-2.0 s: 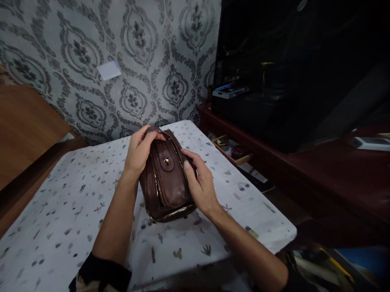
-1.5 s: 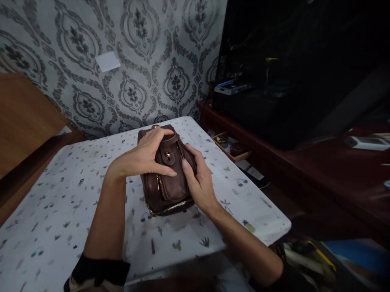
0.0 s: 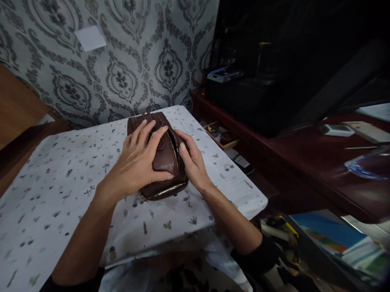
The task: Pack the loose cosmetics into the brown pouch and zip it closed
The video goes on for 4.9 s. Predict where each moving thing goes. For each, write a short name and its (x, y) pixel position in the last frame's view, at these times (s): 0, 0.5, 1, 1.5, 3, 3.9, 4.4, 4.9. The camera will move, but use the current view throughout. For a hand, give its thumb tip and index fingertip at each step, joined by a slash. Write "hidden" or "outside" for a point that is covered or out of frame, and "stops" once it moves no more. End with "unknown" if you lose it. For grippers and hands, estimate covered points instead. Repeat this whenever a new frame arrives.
brown leather pouch: (158, 157) (158, 157) (157, 158) (154, 159) (150, 156) stops
left hand: (171, 173)/(169, 128) (167, 170)/(168, 127) (169, 169)/(169, 126) (158, 177)/(159, 132) (134, 140)/(134, 123) (137, 128)/(134, 122) (133, 132)/(134, 121) (134, 124)/(139, 122)
right hand: (179, 143)/(172, 130) (180, 144)/(172, 130) (177, 147)/(171, 130) (166, 157)/(162, 139) (148, 157)/(145, 148) (133, 150)/(141, 133) (135, 150)/(142, 137) (143, 151)/(141, 144)

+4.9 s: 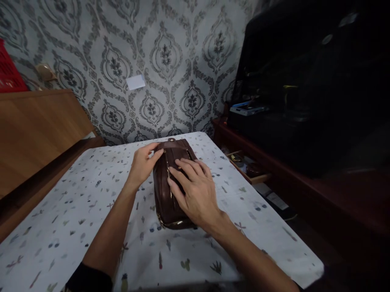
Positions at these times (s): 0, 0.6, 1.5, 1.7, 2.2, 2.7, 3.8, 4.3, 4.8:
brown leather pouch: (176, 181) (179, 181) (183, 184) (183, 184) (182, 186) (179, 183) (181, 184) (182, 185) (179, 183)
left hand: (163, 149)/(167, 147) (164, 153)/(170, 153) (190, 142)/(183, 148) (191, 143)/(183, 149) (188, 155)/(186, 151) (164, 156)/(164, 160) (191, 154)/(189, 158) (196, 162)/(194, 166) (169, 167)/(164, 172)
right hand: (170, 176)/(168, 168) (171, 178)/(169, 172) (196, 184)/(192, 170) (196, 184)/(190, 170) (202, 184)/(195, 169) (187, 191)/(182, 177) (203, 183)/(196, 171) (203, 183)/(199, 168) (180, 197)/(176, 188)

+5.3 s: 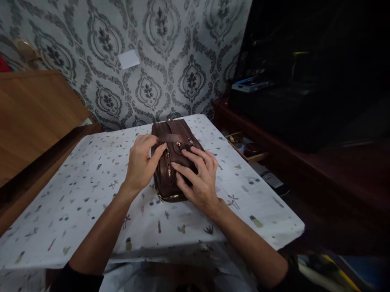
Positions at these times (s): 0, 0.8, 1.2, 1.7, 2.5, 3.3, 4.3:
brown leather pouch: (175, 159) (180, 160) (180, 160) (182, 159) (180, 156) (176, 150) (176, 151)
left hand: (162, 143)/(159, 151) (187, 149)/(193, 138) (192, 136)/(190, 143) (193, 143)/(191, 149) (190, 188)/(198, 176) (192, 188)/(202, 179) (192, 189)/(199, 182)
right hand: (179, 171)/(169, 166) (202, 162)/(203, 148) (202, 160)/(201, 149) (192, 167)/(202, 147) (202, 143)/(195, 144) (202, 158)/(194, 154) (191, 165)/(196, 148)

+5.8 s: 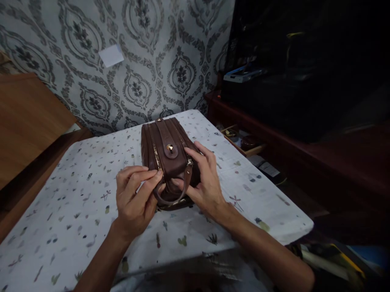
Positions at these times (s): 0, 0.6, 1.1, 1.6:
left hand: (159, 181)/(165, 174) (182, 178)/(195, 168) (185, 169)/(190, 163) (184, 183)/(199, 179)
right hand: (173, 177)/(182, 149) (185, 174)/(195, 142) (183, 179)/(195, 144) (183, 178)/(195, 144)

